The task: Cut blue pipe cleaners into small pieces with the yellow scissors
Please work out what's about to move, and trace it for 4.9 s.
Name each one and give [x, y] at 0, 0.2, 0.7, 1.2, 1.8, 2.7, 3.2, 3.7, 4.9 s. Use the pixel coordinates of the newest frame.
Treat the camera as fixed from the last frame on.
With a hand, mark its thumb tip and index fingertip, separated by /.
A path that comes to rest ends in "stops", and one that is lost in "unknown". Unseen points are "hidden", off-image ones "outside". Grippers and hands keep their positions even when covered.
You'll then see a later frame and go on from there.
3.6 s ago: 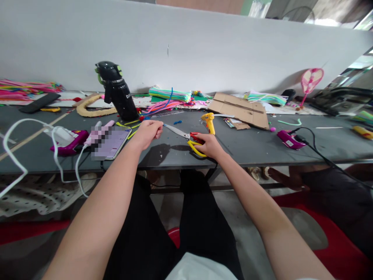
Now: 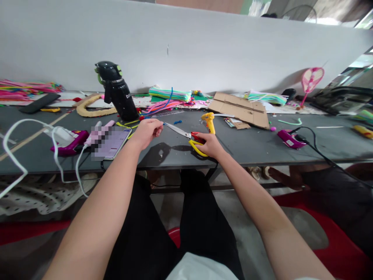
short blue pipe cleaner piece: [164, 124] [164, 124] [164, 124] [165, 123] [165, 123] [164, 124] [131, 130] [130, 143] [133, 141]
left hand: [164, 125]/[161, 129] [164, 125]/[161, 130] [164, 125]/[161, 130] [165, 125]/[162, 129] [164, 124]/[161, 128] [163, 125]/[159, 132] [130, 133]/[128, 135] [130, 148]/[126, 145] [130, 143]/[132, 143]

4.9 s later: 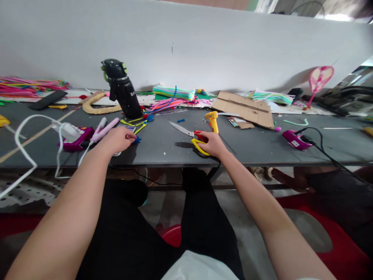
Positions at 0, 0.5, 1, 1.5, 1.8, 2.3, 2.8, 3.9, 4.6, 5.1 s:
yellow-handled scissors: [194, 135] [196, 130] [203, 126] [204, 126] [202, 128] [197, 133] [196, 134] stops
short blue pipe cleaner piece: [180, 121] [180, 121] [180, 120] [177, 121] [170, 113] [163, 120] [165, 120] [169, 123] stops
left hand: [133, 140]/[136, 140] [153, 126]/[153, 127] [177, 122]/[177, 121] [172, 119]/[174, 120] [167, 116]/[167, 116] [162, 123]/[161, 123] [163, 122]/[163, 125] [167, 124]/[166, 127] stops
right hand: [197, 143]/[200, 143] [198, 140]/[202, 138] [200, 135]/[205, 135] [201, 135]/[207, 135] [200, 137]/[207, 139] [197, 140]/[203, 140] [197, 142]/[201, 140] [196, 143]/[202, 142] stops

